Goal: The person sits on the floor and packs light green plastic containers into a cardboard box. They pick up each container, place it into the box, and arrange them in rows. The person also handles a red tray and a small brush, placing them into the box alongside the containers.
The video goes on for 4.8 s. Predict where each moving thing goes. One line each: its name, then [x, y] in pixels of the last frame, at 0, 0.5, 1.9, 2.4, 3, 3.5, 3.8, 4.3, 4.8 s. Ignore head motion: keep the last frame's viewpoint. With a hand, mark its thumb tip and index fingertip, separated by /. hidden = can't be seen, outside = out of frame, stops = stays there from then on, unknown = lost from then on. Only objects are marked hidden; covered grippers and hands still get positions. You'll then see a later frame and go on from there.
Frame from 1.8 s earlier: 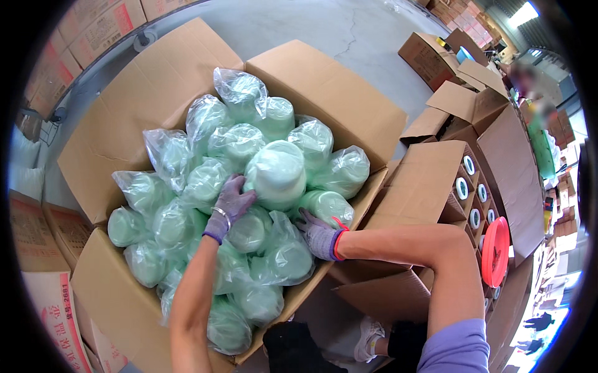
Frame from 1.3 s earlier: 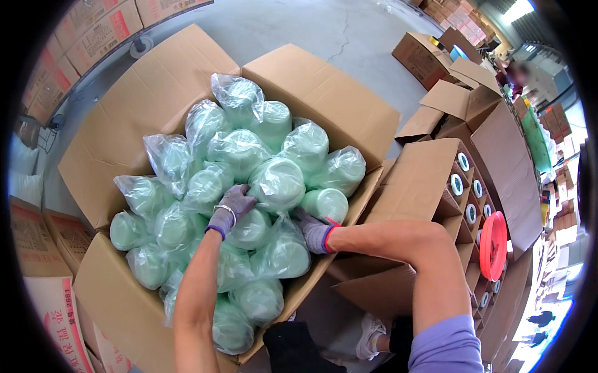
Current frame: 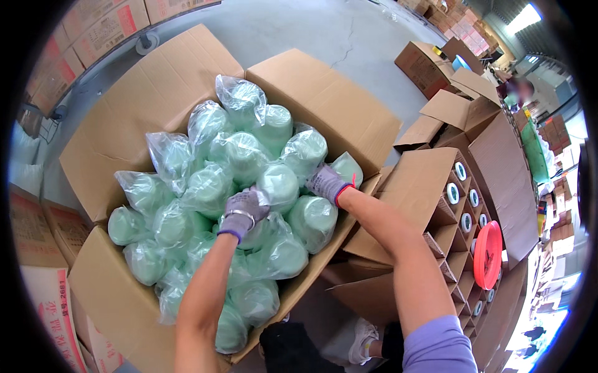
bagged light green container: [347, 171] [360, 167] [341, 172] stops
bagged light green container: [274, 125] [274, 125] [274, 125] [274, 125] [274, 120] [278, 111] [273, 120] stops
left hand: [267, 204]/[253, 189] [259, 197]/[251, 188] [219, 158]/[219, 158] [219, 178]/[217, 176] [209, 170]/[205, 163] [211, 167]/[212, 162] [219, 169]/[219, 167] [223, 154]/[220, 157] [215, 161]/[220, 156]
right hand: [311, 181]/[309, 179] [320, 187]/[321, 188] [292, 158]/[294, 158] [267, 147]/[263, 144] [275, 154]/[262, 146] [273, 147]/[262, 137] [274, 154]/[262, 146] [253, 130]/[248, 130] [237, 130]/[239, 133]

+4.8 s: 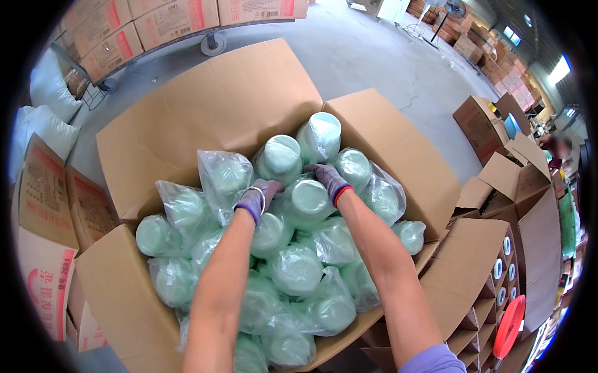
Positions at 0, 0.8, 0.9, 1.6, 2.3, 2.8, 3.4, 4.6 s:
round red tray: [510, 326] [510, 326] [510, 326] [510, 326] [510, 326] [510, 326] [509, 318] [517, 339]
bagged light green container: [280, 158] [277, 155] [285, 145] stops
left hand: [274, 193]/[279, 188] [282, 187]/[279, 188] [285, 184]/[278, 182] [220, 356]/[185, 344] [200, 338]/[171, 326] [184, 316]/[159, 301] [185, 316]/[159, 302] [190, 324]/[164, 308]
right hand: [305, 166]/[305, 169] [311, 169]/[311, 168] [315, 173]/[315, 165] [413, 352]/[413, 338] [411, 339]/[427, 323] [488, 331]/[505, 317] [488, 335]/[491, 332] [502, 346]/[501, 345]

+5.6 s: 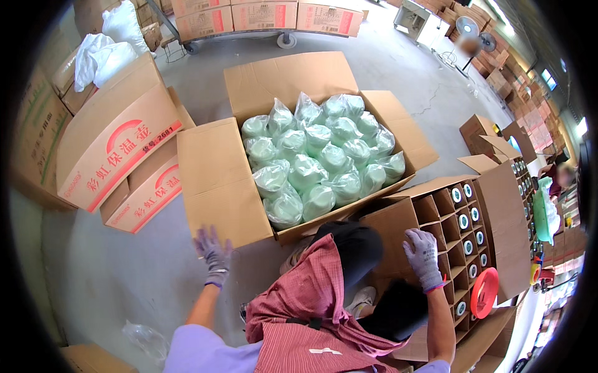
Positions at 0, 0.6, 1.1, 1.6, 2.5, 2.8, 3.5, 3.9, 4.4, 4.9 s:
large open cardboard box: [320, 160] [320, 160] [320, 158] [322, 142] [314, 145] stops
bagged light green container: [284, 209] [284, 209] [284, 209] [284, 209] [273, 180] [274, 168] [206, 173] [220, 202] [227, 171] [271, 144]
bagged light green container: [319, 200] [319, 200] [319, 200] [319, 200] [319, 200] [319, 200] [309, 186] [310, 185] [303, 176] [317, 184]
left hand: [231, 243]/[210, 226] [213, 240]/[198, 234] [202, 213]/[204, 211] [214, 137]/[212, 126] [263, 174]/[264, 169] [253, 169]/[259, 161] [192, 197]/[185, 190] [198, 219]/[190, 210] [214, 194]/[208, 179] [254, 151]/[255, 148]
right hand: [405, 244]/[408, 233] [388, 249]/[392, 240] [392, 237]/[389, 233] [379, 222]/[378, 219] [318, 167]/[319, 161] [324, 165]/[323, 160] [294, 189]/[295, 185] [290, 198]/[289, 196] [292, 177]/[291, 178] [295, 177]/[295, 179]

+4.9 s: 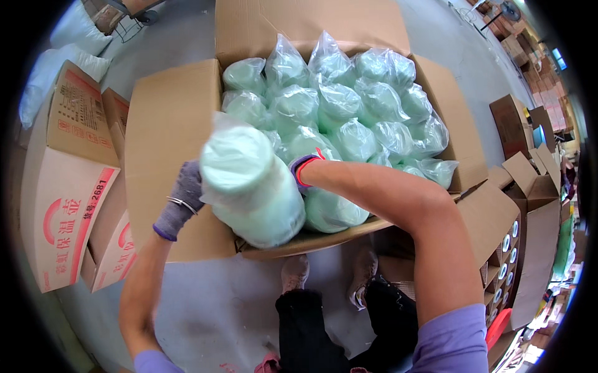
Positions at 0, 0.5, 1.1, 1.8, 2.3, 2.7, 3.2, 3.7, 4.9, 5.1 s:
bagged light green container: [250, 185] [278, 200] [267, 213] stops
bagged light green container: [335, 207] [331, 209] [319, 215] [322, 202] stops
bagged light green container: [250, 158] [250, 158] [250, 158] [253, 168] [257, 156] [253, 161] [263, 157] stops
bagged light green container: [308, 145] [308, 145] [308, 145] [308, 145] [308, 145] [308, 145] [308, 145] [308, 158] [353, 142] [353, 142]
left hand: [223, 181]/[224, 173] [240, 197]/[246, 189] [241, 200]/[239, 199] [235, 149]/[237, 149] [224, 153]/[229, 137] [226, 156]/[233, 138] [238, 147]/[239, 141] [275, 160]/[273, 152] [320, 144]/[322, 136] [327, 136]/[327, 129]
right hand: [299, 193]/[299, 192] [300, 198]/[296, 191] [284, 196]/[285, 194] [270, 211]/[256, 190] [319, 181]/[310, 163] [311, 139]/[308, 130] [319, 177]/[309, 147] [376, 153]/[373, 134] [384, 243]/[378, 224] [385, 231]/[382, 214]

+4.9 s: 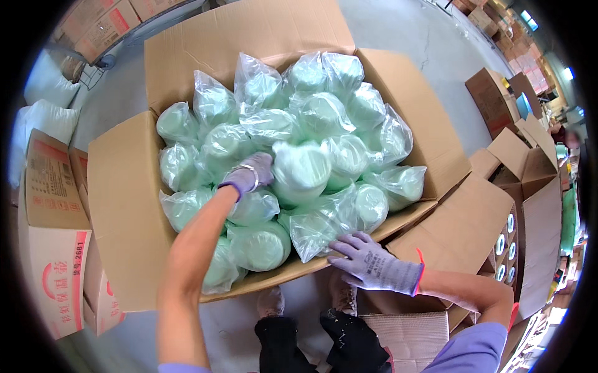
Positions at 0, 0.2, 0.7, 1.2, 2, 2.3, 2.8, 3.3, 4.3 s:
bagged light green container: [367, 206] [367, 206] [367, 206] [367, 206] [375, 201] [379, 202] [364, 211] stops
bagged light green container: [400, 186] [400, 186] [400, 186] [400, 186] [400, 186] [400, 186] [412, 186] [417, 186] [412, 187]
bagged light green container: [318, 228] [318, 228] [321, 219] [330, 215] [300, 220] [308, 222] [321, 227] stops
left hand: [271, 174]/[274, 163] [273, 167]/[275, 158] [285, 224]/[284, 219] [287, 232]/[292, 215] [274, 229]/[281, 214] [281, 226]/[281, 217] [310, 237]/[314, 212] [322, 250]/[328, 221] [323, 251]/[328, 220]
right hand: [347, 275]/[336, 258] [344, 265]/[337, 248] [376, 230]/[368, 206] [381, 215]/[377, 202] [351, 222]/[345, 214] [353, 233]/[352, 227] [380, 188]/[377, 187] [376, 188]/[376, 187] [366, 176]/[366, 178]

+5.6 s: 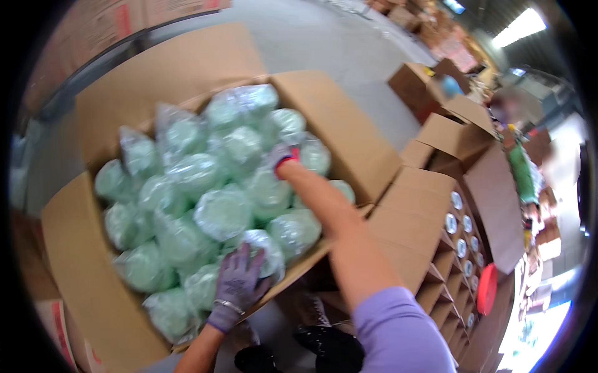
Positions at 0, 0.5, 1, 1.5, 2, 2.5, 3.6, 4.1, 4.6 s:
bagged light green container: [241, 149] [241, 149] [247, 144] [251, 134] [254, 134] [237, 154] [237, 154] [237, 154] [251, 147]
bagged light green container: [259, 99] [259, 99] [259, 99] [259, 99] [259, 99] [245, 94] [253, 91] [243, 102] [243, 102]
left hand: [257, 281]/[246, 251] [266, 280]/[259, 253] [162, 217]/[150, 197] [107, 244]/[86, 231] [111, 242]/[90, 231] stops
right hand: [253, 161]/[254, 155] [269, 148]/[270, 147] [217, 156]/[219, 154] [216, 153]/[219, 152] [219, 151]/[220, 151] [226, 114]/[228, 116] [245, 120]/[249, 113] [213, 134]/[214, 128] [207, 144]/[205, 146]

